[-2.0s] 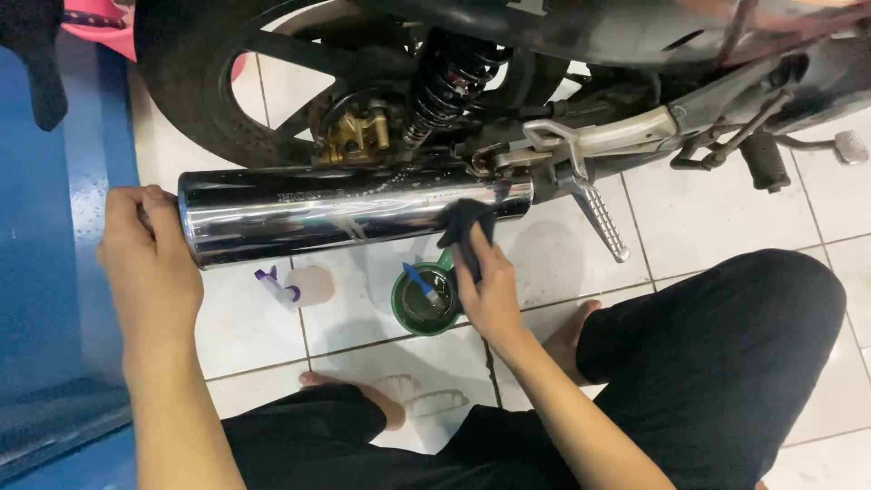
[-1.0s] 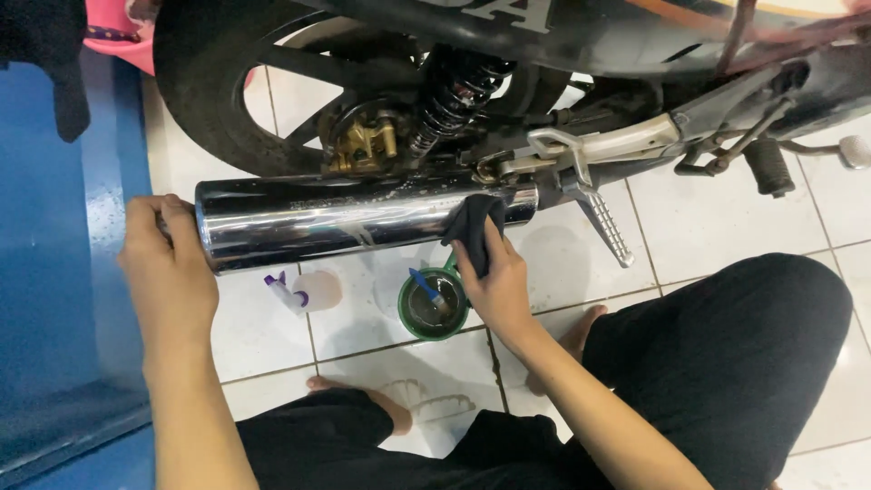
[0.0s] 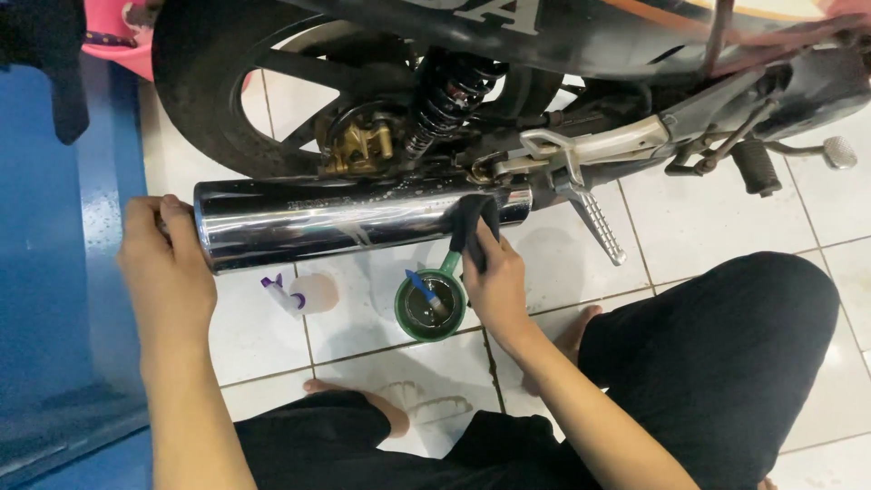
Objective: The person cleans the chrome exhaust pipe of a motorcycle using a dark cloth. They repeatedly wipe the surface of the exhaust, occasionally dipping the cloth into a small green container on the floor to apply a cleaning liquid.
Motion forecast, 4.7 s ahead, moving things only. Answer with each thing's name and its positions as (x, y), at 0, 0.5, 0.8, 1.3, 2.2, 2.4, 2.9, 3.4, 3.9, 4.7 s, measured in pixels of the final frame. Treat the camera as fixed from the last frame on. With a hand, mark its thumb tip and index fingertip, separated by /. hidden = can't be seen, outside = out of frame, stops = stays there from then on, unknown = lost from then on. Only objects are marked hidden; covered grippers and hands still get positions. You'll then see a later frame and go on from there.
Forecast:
dark cloth: (472, 219) (468, 223) (465, 218) (456, 220) (455, 209) (464, 212) (463, 213) (468, 215) (471, 217) (501, 213)
left hand: (166, 201)/(185, 215) (162, 201)/(180, 216) (163, 203)/(185, 218) (161, 202)/(185, 217) (162, 202)/(183, 212) (164, 204)/(185, 219) (163, 203)/(182, 216) (162, 203)/(183, 222) (163, 201)/(184, 220) (209, 295)/(202, 294)
right hand: (469, 250)/(468, 212) (467, 255)/(463, 219) (465, 249)/(458, 212) (451, 238)/(456, 217) (456, 222)/(452, 197) (460, 227)/(450, 222) (459, 231)/(452, 206) (461, 236)/(458, 209) (467, 239)/(463, 209) (494, 228)/(493, 198)

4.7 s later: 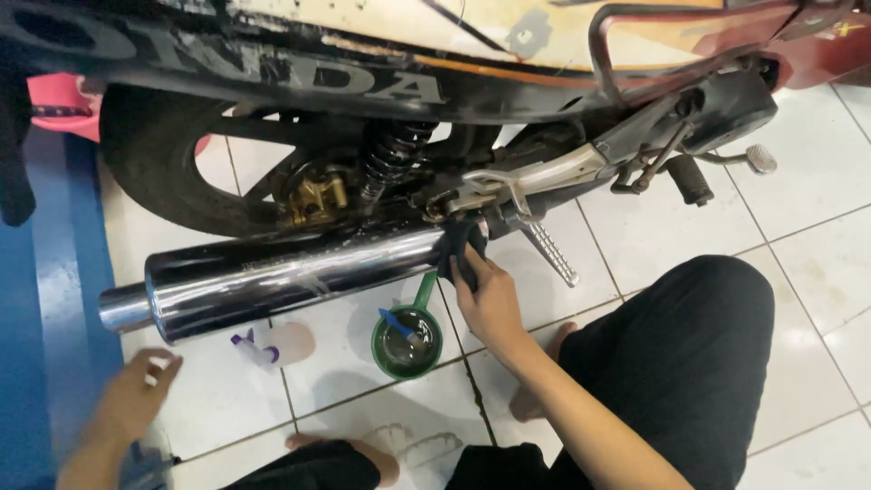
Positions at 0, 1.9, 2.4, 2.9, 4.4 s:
dark cloth: (460, 248) (473, 250) (463, 249) (442, 247) (437, 248)
right hand: (454, 263)/(450, 234) (463, 263)/(463, 260) (456, 267)/(458, 250) (437, 267)/(430, 241) (438, 274)/(428, 231)

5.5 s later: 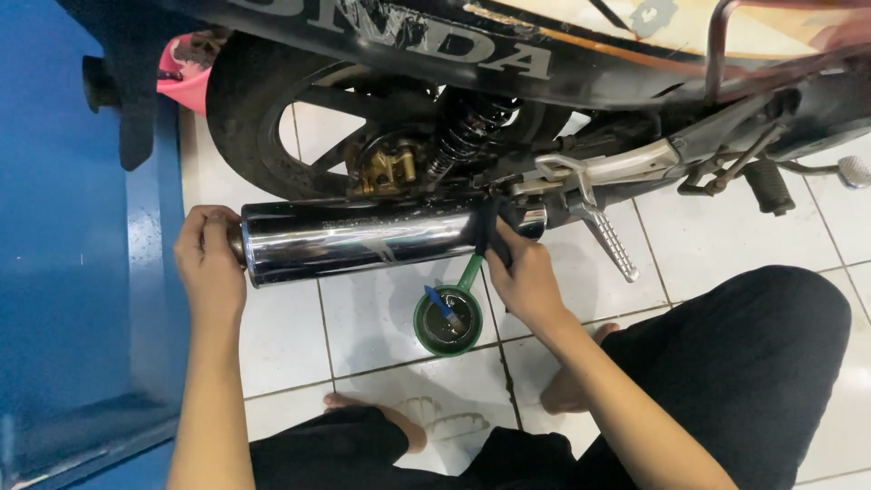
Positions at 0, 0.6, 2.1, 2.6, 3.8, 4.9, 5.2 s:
dark cloth: (491, 225) (480, 232) (495, 213) (491, 217) (485, 209) (464, 216) (465, 214)
right hand: (487, 250)/(491, 219) (479, 257)/(481, 232) (488, 238)/(484, 218) (486, 238)/(481, 218) (474, 232)/(472, 209) (461, 244)/(458, 219) (459, 238)/(457, 213)

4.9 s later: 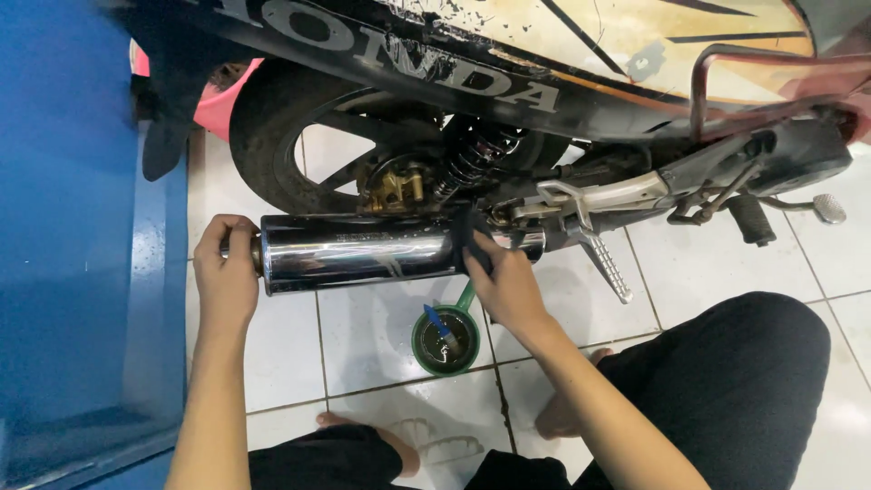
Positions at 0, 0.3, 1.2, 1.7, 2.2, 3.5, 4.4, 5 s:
dark cloth: (470, 235) (471, 233) (465, 232) (454, 239) (448, 244) (457, 235) (433, 246) (438, 248)
right hand: (466, 261)/(464, 238) (465, 255)/(463, 232) (461, 258)/(457, 235) (450, 265)/(451, 242) (446, 267)/(448, 242) (451, 262)/(450, 235) (432, 272)/(432, 247) (435, 272)/(433, 249)

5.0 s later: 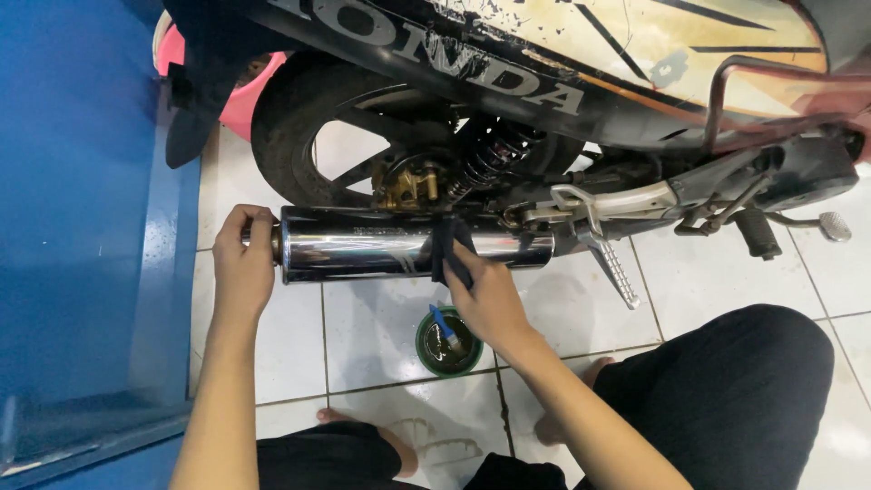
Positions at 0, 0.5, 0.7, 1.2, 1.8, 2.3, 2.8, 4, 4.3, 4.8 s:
dark cloth: (450, 245) (442, 244) (456, 238) (459, 237) (466, 238) (479, 235) (479, 241) (481, 237) (474, 233) (461, 232)
right hand: (447, 269)/(445, 246) (439, 270)/(442, 246) (445, 263)/(449, 242) (450, 261)/(451, 244) (459, 258)/(460, 237) (471, 257)/(473, 239) (467, 252)/(474, 242) (472, 257)/(470, 238) (467, 254)/(464, 236) (452, 252)/(449, 233)

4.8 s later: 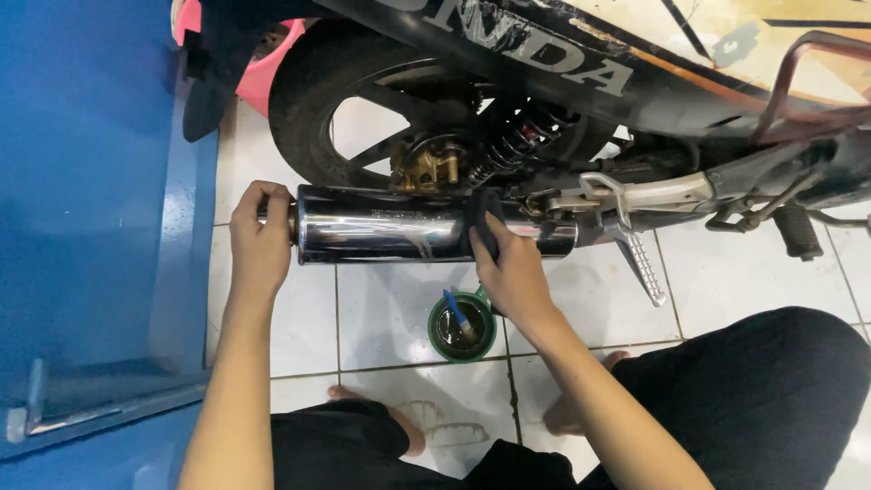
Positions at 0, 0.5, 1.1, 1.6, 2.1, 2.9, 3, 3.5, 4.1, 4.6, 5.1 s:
dark cloth: (483, 219) (468, 219) (454, 221) (440, 221) (429, 222) (438, 224) (455, 224) (482, 217) (519, 222) (535, 216) (529, 222)
right hand: (473, 240)/(470, 220) (458, 240)/(458, 222) (441, 246)/(442, 230) (430, 245)/(434, 230) (419, 248)/(417, 232) (432, 249)/(432, 232) (449, 247)/(451, 231) (477, 235)/(481, 226) (508, 231)/(515, 219) (525, 221)/(531, 211) (518, 236)/(526, 220)

